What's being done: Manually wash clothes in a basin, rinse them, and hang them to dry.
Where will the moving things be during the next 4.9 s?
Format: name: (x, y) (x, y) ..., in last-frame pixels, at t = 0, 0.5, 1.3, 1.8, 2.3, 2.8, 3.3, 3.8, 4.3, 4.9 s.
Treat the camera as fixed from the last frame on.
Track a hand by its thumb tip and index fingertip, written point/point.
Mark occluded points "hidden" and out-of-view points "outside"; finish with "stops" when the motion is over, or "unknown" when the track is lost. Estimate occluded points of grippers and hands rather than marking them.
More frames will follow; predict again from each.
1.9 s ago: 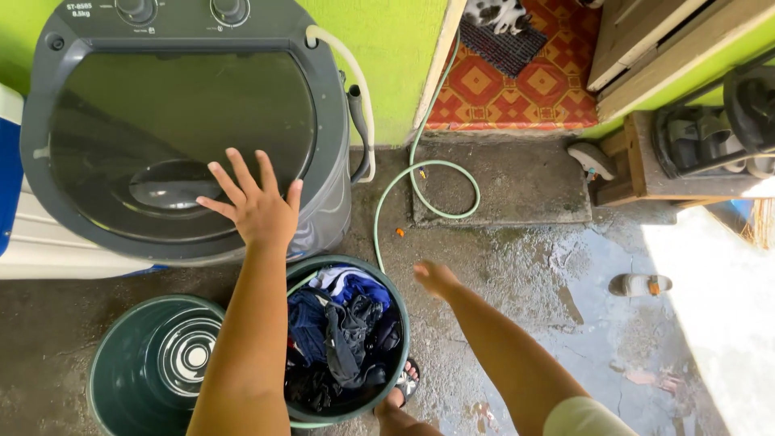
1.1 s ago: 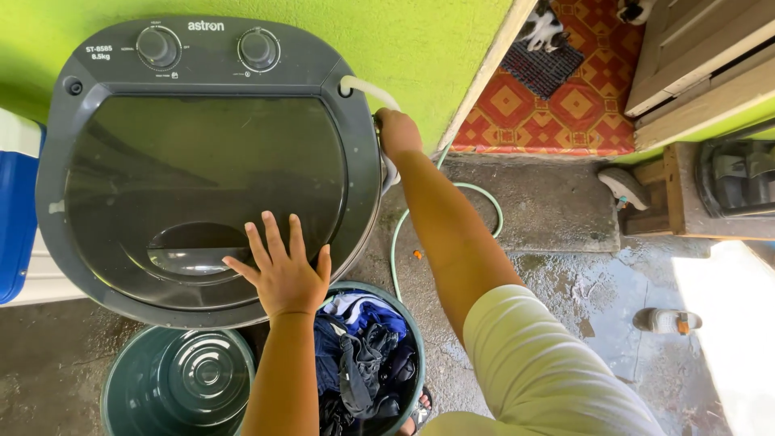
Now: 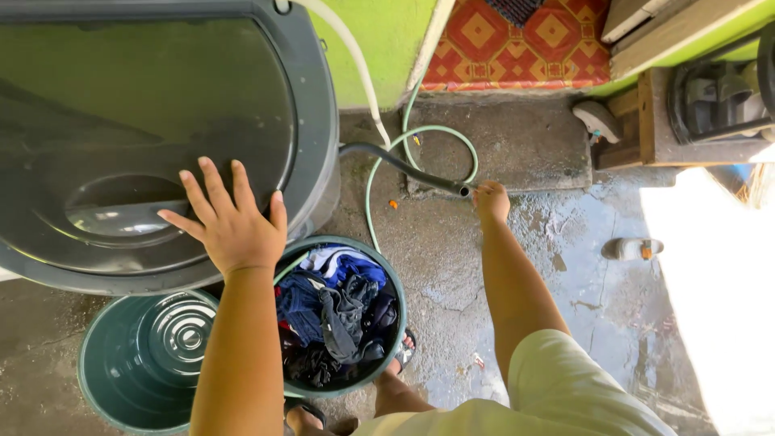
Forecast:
dark grey drain hose: (402, 166) (377, 276) stops
dark grey denim shorts with tan label: (344, 317) (344, 317) (344, 317) (344, 329) (340, 339) (331, 359) (322, 393) (316, 365) (312, 343) (323, 333)
left hand: (276, 194)/(237, 167) (275, 192)/(226, 160) (295, 357)/(290, 324) (341, 334)/(338, 310) (327, 340)/(332, 325) (320, 364)/(326, 346) (305, 412)/(307, 415) unknown
right hand: (476, 187)/(484, 180) (436, 355)/(431, 347) (358, 389)/(351, 370) (334, 363)/(344, 330) (337, 363)/(343, 332) (338, 384)/(342, 357) (346, 357)/(350, 328) (319, 374)/(326, 325) (324, 366)/(319, 337) (346, 339)/(345, 323)

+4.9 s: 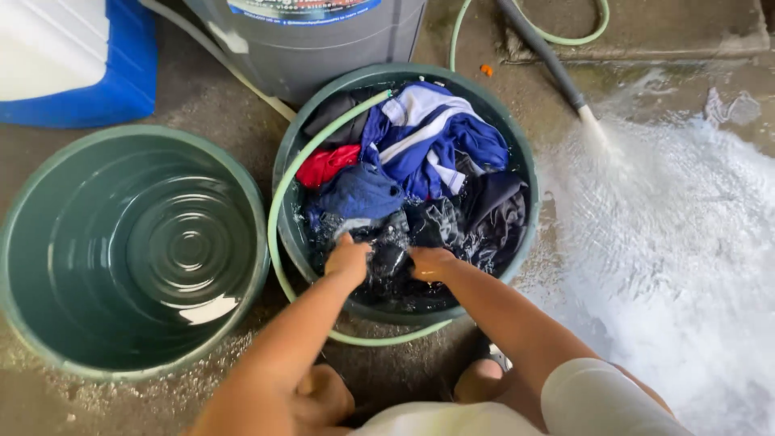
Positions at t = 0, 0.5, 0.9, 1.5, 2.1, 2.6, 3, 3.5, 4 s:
dark grey denim shorts with tan label: (387, 252) (399, 244) (327, 115) (403, 246) (413, 261) (466, 207) (445, 204) (482, 125) (453, 175)
left hand: (365, 246)/(353, 234) (434, 51)/(444, 60) outside/(283, 34) (388, 292)/(395, 248) (386, 283)/(392, 257) (498, 273)/(449, 114) (471, 170)/(447, 141) (411, 189)/(400, 177) (371, 199)/(396, 187)
right hand: (416, 271)/(411, 253) (376, 279)/(420, 216) (410, 220)/(411, 191) (450, 277)/(405, 244) (442, 270)/(423, 254) (467, 239)/(489, 191) (430, 160)/(460, 129) (443, 169)/(467, 139) (497, 187)/(448, 156)

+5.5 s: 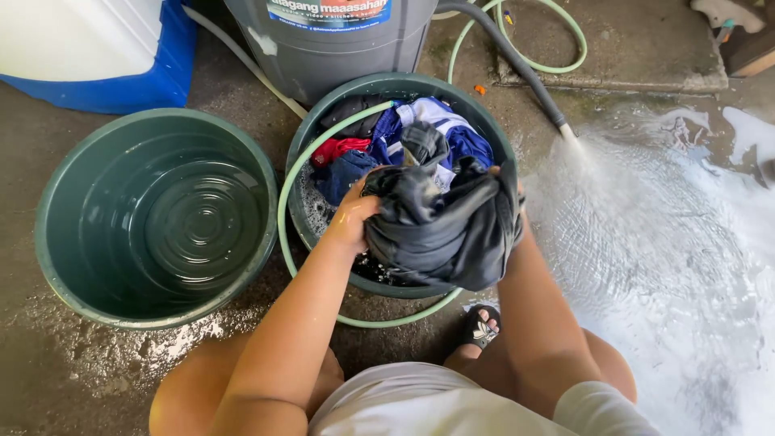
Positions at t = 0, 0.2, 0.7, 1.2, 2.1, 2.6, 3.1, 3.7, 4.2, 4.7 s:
dark grey denim shorts with tan label: (442, 220) (460, 220) (399, 219) (189, 201) (208, 208) stops
royal blue and white garment: (434, 131) (434, 131) (434, 131) (434, 131) (450, 187) (436, 180) (539, 45) (429, 202) (429, 200) (473, 127)
left hand: (384, 204)/(404, 177) (431, 238)/(466, 205) (404, 274)/(408, 258) (223, 250)/(216, 232) (403, 221)/(406, 220) (420, 233)/(417, 215) outside (408, 241)/(401, 220) (416, 202)/(422, 198) (457, 43)/(487, 21)
right hand: (452, 175)/(447, 175) (455, 179)/(455, 177) (410, 162)/(422, 164) (319, 183)/(312, 173) (446, 267)/(450, 266) (432, 256)/(431, 217) (434, 188)/(484, 136) (426, 246)/(413, 215) (423, 218)/(436, 191) (435, 179)/(444, 147)

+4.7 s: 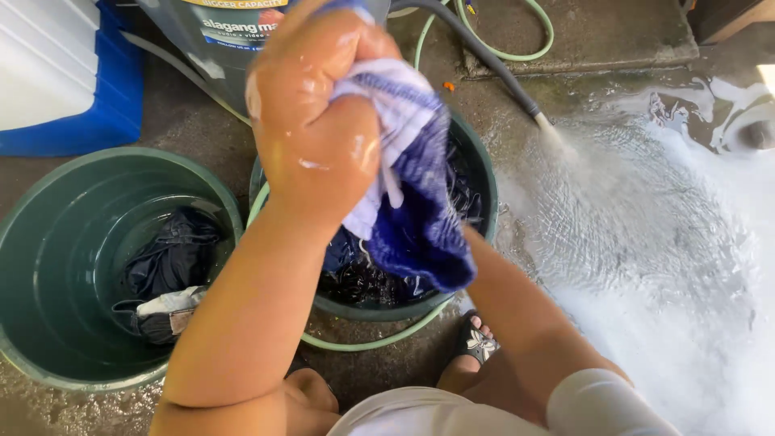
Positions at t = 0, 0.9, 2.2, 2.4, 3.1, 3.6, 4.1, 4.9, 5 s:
royal blue and white garment: (406, 182) (426, 196) (240, 242) (153, 248) (148, 282) stops
red shorts with white drawstring: (322, 180) (322, 180) (322, 180) (322, 180) (322, 180) (322, 180) (322, 180) (371, 274) (376, 275)
slate blue garment: (311, 219) (311, 219) (311, 219) (311, 219) (310, 241) (378, 268) (334, 143) stops
left hand: (360, 116)/(386, 92) (379, 183)/(395, 171) (229, 219)/(212, 215) (163, 226)/(140, 221) (341, 295)/(337, 254) (442, 290)/(433, 260) (376, 258)/(379, 242) (431, 281)/(425, 272) (436, 277)/(433, 263)
right hand: (401, 206)/(407, 172) (488, 148)/(450, 145) (366, 270)/(359, 256) (351, 293)/(331, 277) (463, 214)/(460, 213) (434, 217)/(421, 208) (403, 266)/(400, 252) (454, 238)/(454, 221) (453, 236)/(457, 220)

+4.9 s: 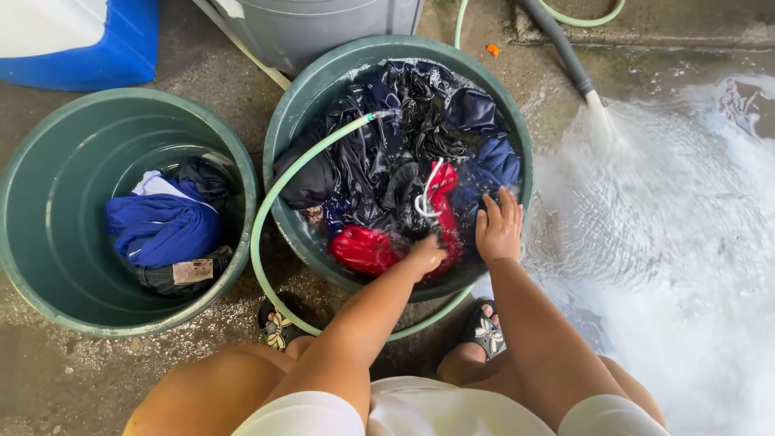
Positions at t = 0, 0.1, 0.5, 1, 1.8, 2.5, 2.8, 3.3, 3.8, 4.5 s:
black shorts: (305, 176) (305, 176) (305, 190) (384, 253) (528, 214) (412, 225) (407, 231) (436, 231) (416, 204) (481, 208)
red shorts with white drawstring: (390, 242) (396, 245) (467, 130) stops
left hand: (448, 253)/(443, 243) (455, 250)/(452, 235) (349, 208)/(331, 172) (410, 258)/(407, 244) (530, 153)/(506, 127) (394, 230)/(372, 197) (387, 245)/(386, 215) (443, 228)/(439, 193) (374, 145)/(364, 119) (417, 151)/(440, 154)
right hand: (480, 212)/(483, 194) (481, 210)/(487, 193) (473, 208)/(487, 191) (474, 207)/(490, 188) (493, 164)/(460, 155) (448, 246)/(440, 199) (446, 247)/(445, 236) (437, 266)/(450, 223) (490, 173)/(474, 148) (559, 162)/(515, 159)

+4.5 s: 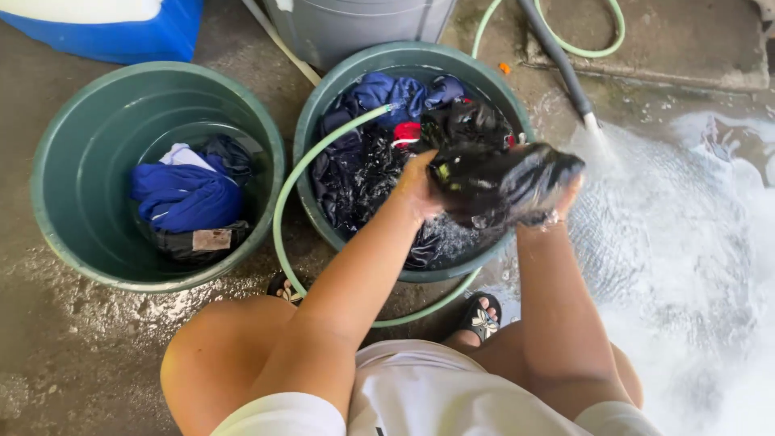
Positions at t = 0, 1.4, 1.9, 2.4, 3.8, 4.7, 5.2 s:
black shorts: (499, 184) (219, 142) (204, 177) stops
dark navy satin garment: (339, 170) (339, 170) (375, 224) (446, 243) (485, 155) stops
navy garment with white panel: (444, 91) (444, 91) (444, 91) (444, 91) (451, 242) (458, 233) (483, 159)
left hand: (441, 146)/(461, 149) (248, 151)/(238, 127) (340, 198)/(350, 186) (426, 247)/(425, 233) (451, 229)/(446, 218) (481, 199)/(489, 177) (499, 78)/(506, 63)
right hand: (563, 160)/(525, 157) (395, 263)/(380, 248) (504, 175)/(499, 167) (467, 200)/(463, 186) (469, 207)/(464, 198) (457, 209)/(452, 202) (456, 211)/(445, 207)

